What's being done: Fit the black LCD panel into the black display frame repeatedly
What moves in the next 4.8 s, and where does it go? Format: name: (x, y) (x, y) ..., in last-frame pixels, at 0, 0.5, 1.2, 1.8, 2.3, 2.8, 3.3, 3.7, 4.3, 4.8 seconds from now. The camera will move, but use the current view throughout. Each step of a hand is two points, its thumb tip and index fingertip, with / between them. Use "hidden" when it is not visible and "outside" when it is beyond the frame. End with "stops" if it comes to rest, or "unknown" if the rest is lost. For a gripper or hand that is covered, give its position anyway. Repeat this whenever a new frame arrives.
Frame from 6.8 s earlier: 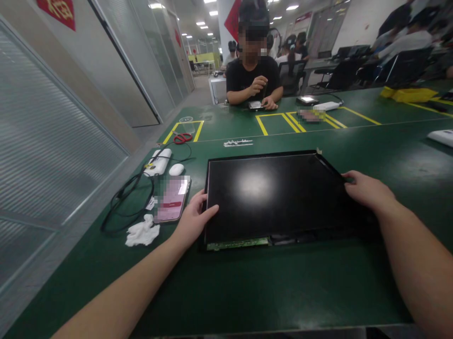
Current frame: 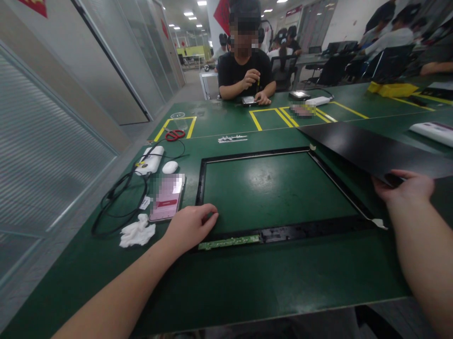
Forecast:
black LCD panel: (377, 150) (375, 148) (318, 149) (276, 177) (253, 190) (256, 191) (270, 192) stops
left hand: (218, 215)/(218, 217) (216, 214)/(216, 216) (204, 194)/(201, 187) (191, 192)/(193, 178) (176, 189)/(175, 172) (188, 192)/(185, 177) (203, 197)/(205, 183) (205, 197)/(207, 182) (205, 204)/(207, 183) (207, 202)/(209, 183)
right hand: (392, 173)/(399, 167) (399, 166)/(403, 157) (372, 163)/(368, 152) (360, 167)/(344, 157) (336, 179)/(327, 172) (343, 174)/(336, 169) (350, 173)/(343, 170) (345, 174)/(340, 172) (338, 177)/(336, 178) (337, 178)/(336, 179)

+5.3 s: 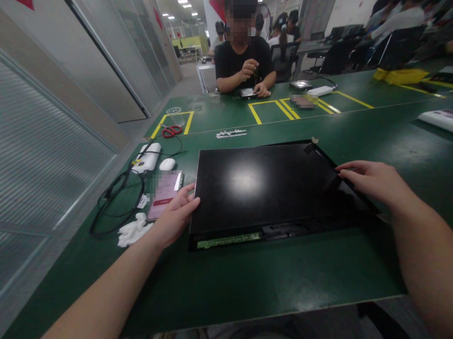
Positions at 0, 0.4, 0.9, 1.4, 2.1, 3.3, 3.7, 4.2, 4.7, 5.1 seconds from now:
right hand: (340, 172)/(336, 173) (341, 173)/(336, 173) (340, 173)/(336, 173) (340, 173)/(337, 172) (340, 172)/(337, 172) (342, 173)/(337, 173) (342, 172)/(339, 172) (336, 175)/(335, 174) (338, 181)/(334, 175) (345, 183)/(334, 174)

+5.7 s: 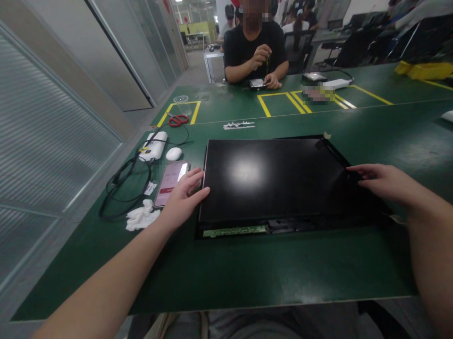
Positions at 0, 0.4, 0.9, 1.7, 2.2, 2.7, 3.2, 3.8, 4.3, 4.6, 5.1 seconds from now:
left hand: (211, 188)/(210, 174) (211, 194)/(212, 181) (210, 196)/(212, 183) (211, 196)/(211, 183) (210, 197)/(210, 183) (211, 197)/(212, 181) (221, 223)/(232, 202) (221, 221)/(233, 211) stops
right hand: (358, 182)/(345, 173) (355, 180)/(346, 172) (359, 182)/(346, 171) (353, 181)/(346, 172) (354, 180)/(346, 172) (356, 180)/(346, 171) (354, 180)/(345, 171) (345, 180)/(344, 172) unknown

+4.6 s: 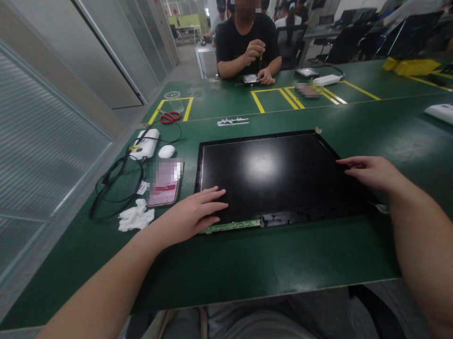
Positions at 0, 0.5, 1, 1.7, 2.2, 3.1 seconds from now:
left hand: (217, 217)/(229, 208) (217, 218)/(228, 207) (213, 201)/(205, 180) (205, 189)/(188, 160) (200, 181)/(192, 168) (202, 190)/(206, 165)

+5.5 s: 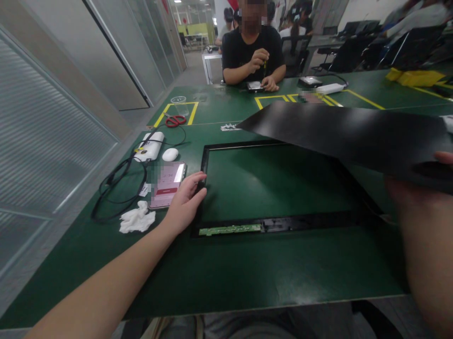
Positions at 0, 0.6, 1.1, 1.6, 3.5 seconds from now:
black LCD panel: (357, 137) (396, 142) (391, 148) (380, 147) hidden
left hand: (204, 189)/(207, 177) (196, 203)/(213, 189) (215, 208)/(223, 192) (226, 254)/(242, 220) (210, 191)/(217, 186)
right hand: (442, 151)/(432, 151) (451, 157)/outside (425, 161)/(426, 157) (400, 164)/(404, 160) unknown

